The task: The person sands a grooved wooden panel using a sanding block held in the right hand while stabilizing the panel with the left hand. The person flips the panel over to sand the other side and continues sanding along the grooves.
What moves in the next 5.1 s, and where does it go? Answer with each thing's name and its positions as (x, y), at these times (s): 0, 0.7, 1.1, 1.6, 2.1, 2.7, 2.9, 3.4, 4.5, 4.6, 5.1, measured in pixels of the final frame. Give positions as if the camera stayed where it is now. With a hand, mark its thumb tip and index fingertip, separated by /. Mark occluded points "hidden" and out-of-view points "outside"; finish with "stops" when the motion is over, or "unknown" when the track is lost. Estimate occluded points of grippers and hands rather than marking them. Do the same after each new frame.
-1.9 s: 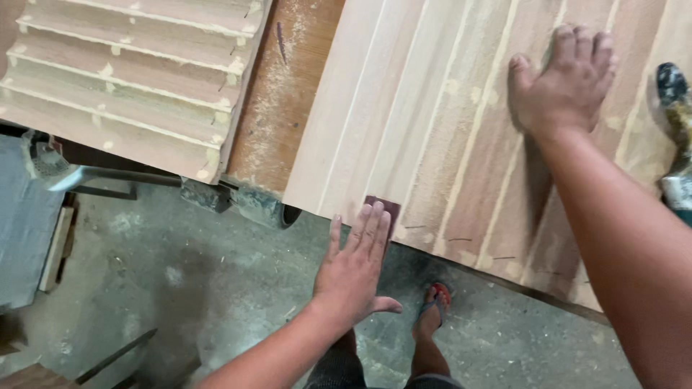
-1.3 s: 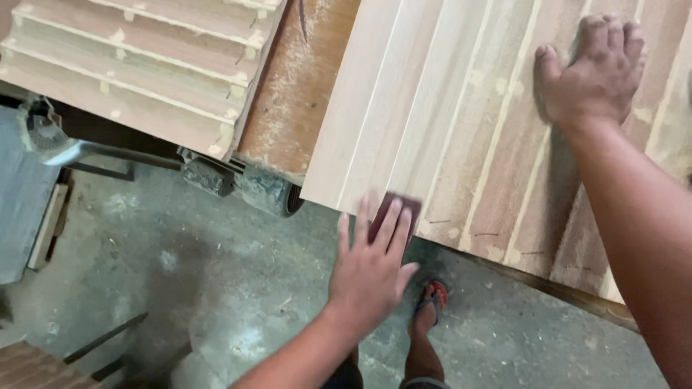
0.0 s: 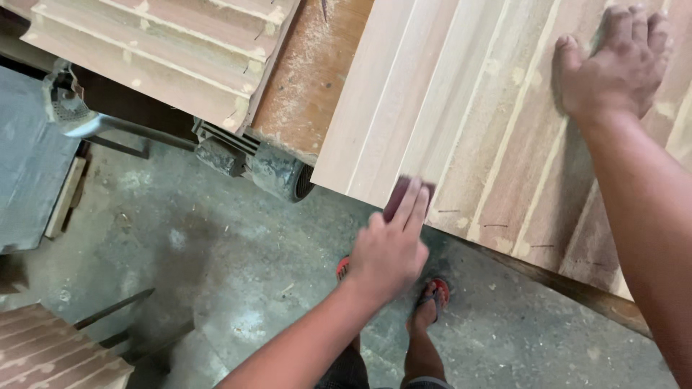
maroon sanding block: (409, 201) (401, 225) (414, 200) (408, 206) (404, 208) (407, 200) (399, 223) (415, 190) (411, 207) (418, 193) (409, 208)
left hand: (420, 242)/(423, 190) (414, 263)/(414, 212) (424, 237)/(428, 188) (422, 238)/(423, 190) (415, 249)/(419, 196) (420, 239)/(421, 187) (407, 260)/(413, 210) (421, 229)/(425, 177) (419, 248)/(422, 193) (423, 232)/(429, 181) (417, 246)/(421, 194)
right hand: (566, 38)/(611, 20) (504, 85)/(547, 46) (507, 82)/(553, 43) (505, 85)/(550, 47) (509, 81)/(557, 42) (508, 82)/(554, 43) (510, 84)/(555, 44) (509, 81)/(556, 41) (509, 82)/(553, 48) (508, 82)/(552, 46) (510, 79)/(554, 42)

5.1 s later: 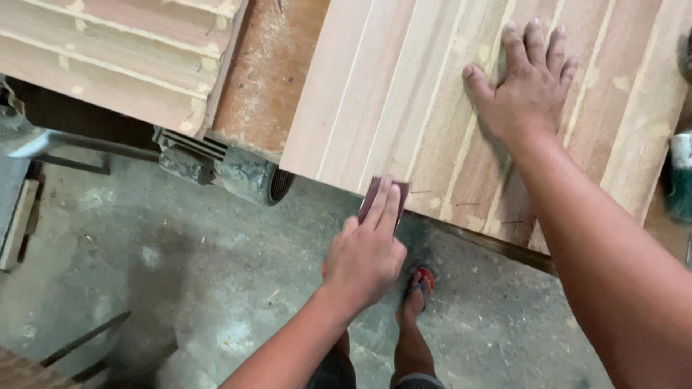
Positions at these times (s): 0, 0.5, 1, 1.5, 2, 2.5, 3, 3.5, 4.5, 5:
maroon sanding block: (384, 203) (385, 200) (380, 191) (377, 208) (383, 193) (374, 204) (390, 163) (378, 205) (382, 202) (459, 54)
left hand: (395, 240)/(394, 188) (396, 239)/(392, 185) (393, 227)/(389, 174) (392, 243)/(387, 191) (395, 233)/(392, 176) (385, 247)/(388, 192) (434, 234)/(402, 150) (428, 282)/(392, 189) (368, 249)/(392, 209) (373, 24)/outside
right hand: (469, 66)/(507, 28) (469, 70)/(507, 31) (466, 74)/(505, 32) (466, 73)/(507, 29) (466, 71)/(507, 27) (465, 76)/(507, 29) (463, 74)/(505, 28) (466, 73)/(506, 27) (473, 70)/(514, 26) (454, 82)/(452, 32)

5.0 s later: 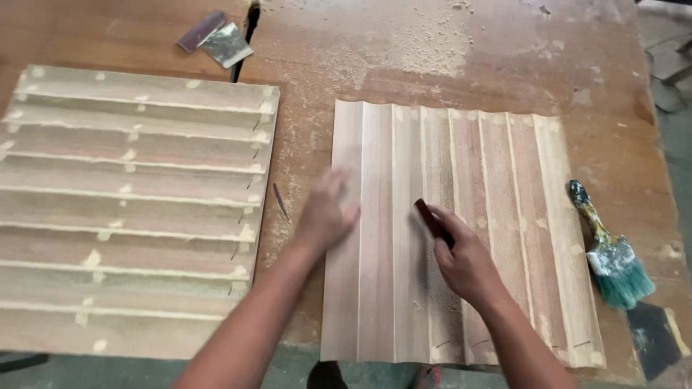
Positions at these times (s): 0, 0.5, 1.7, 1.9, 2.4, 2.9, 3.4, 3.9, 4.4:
maroon sanding block: (435, 223) (408, 203) (411, 151) (411, 119) (413, 158) (409, 113) (405, 108) (408, 132) (408, 154)
left hand: (357, 203)/(352, 171) (356, 135)/(333, 115) stops
right hand: (438, 245)/(423, 206) (349, 209)/(396, 187) (363, 177)/(397, 139) (361, 137)/(401, 113) (343, 176)/(393, 144) (346, 115)/(392, 89) (345, 117)/(392, 82) (353, 149)/(393, 112) (344, 173)/(394, 136)

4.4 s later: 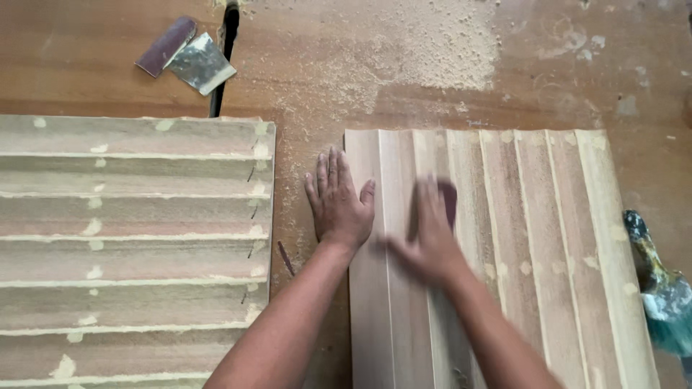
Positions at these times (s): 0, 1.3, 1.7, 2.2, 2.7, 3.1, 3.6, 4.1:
maroon sanding block: (440, 209) (436, 156) (437, 134) (435, 131) (444, 258) (442, 197) (444, 224) (444, 247)
right hand: (368, 240)/(418, 181) (370, 178)/(416, 122) (369, 153)/(419, 103) (364, 149)/(413, 100) (372, 306)/(424, 242) (366, 235)/(418, 175) (370, 265)/(419, 205) (380, 290)/(428, 226)

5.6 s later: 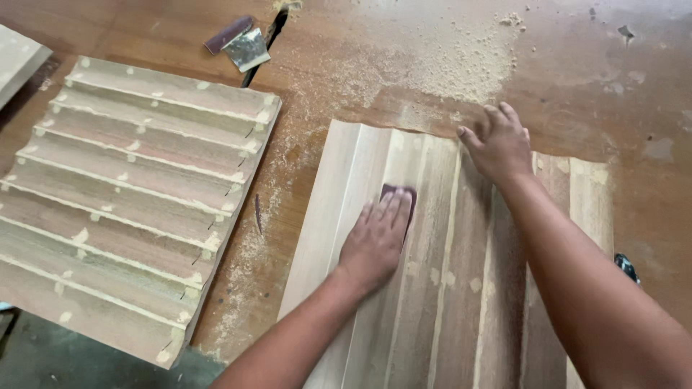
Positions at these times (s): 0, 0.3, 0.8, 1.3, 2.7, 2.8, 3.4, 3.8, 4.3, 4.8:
maroon sanding block: (396, 212) (392, 238) (400, 215) (399, 198) (398, 218) (407, 145) (405, 167) (404, 159) (403, 178) (399, 213)
left hand: (391, 236)/(407, 198) (453, 304)/(400, 234) (459, 276)/(410, 201) (473, 259)/(411, 191) (466, 274)/(409, 199) (474, 193)/(419, 134) (468, 233)/(413, 165) (462, 211)/(413, 151) (465, 234)/(414, 172) (463, 274)/(407, 200)
right hand: (457, 132)/(483, 110) (450, 126)/(478, 114) (441, 138)/(462, 141) (440, 144)/(466, 144) (444, 142)/(467, 140) (444, 144)/(467, 142) (444, 145)/(467, 142) (444, 143)/(468, 140) (446, 144)/(470, 141) (448, 136)/(472, 141)

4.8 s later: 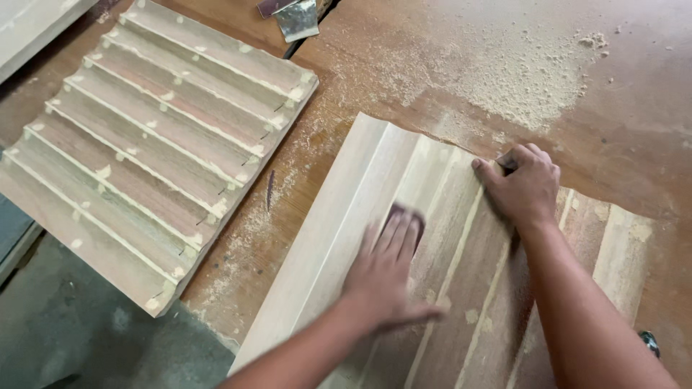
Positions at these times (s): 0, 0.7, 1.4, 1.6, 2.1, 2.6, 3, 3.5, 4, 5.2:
grooved wooden panel: (454, 300) (454, 300) (454, 300) (454, 300) (454, 300) (454, 300) (454, 300) (454, 300) (454, 300) (324, 341)
maroon sanding block: (402, 230) (416, 186) (401, 228) (422, 177) (424, 166) (424, 160) (417, 184) (336, 329) (293, 354) (156, 303)
left hand: (453, 309)/(413, 221) (472, 260)/(431, 181) (449, 314)/(412, 220) (472, 245)/(436, 163) (476, 239)/(438, 158) (485, 228)/(440, 151) (474, 248)/(433, 167) (334, 377)/(370, 318) (269, 364)/(290, 336) (139, 277)/(156, 218)
right hand: (477, 161)/(501, 172) (474, 166)/(498, 167) (475, 163)/(501, 175) (472, 161)/(498, 172) (470, 167)/(495, 168) (470, 166)/(495, 168) (467, 162)/(493, 173) (494, 164)/(509, 160) outside outside

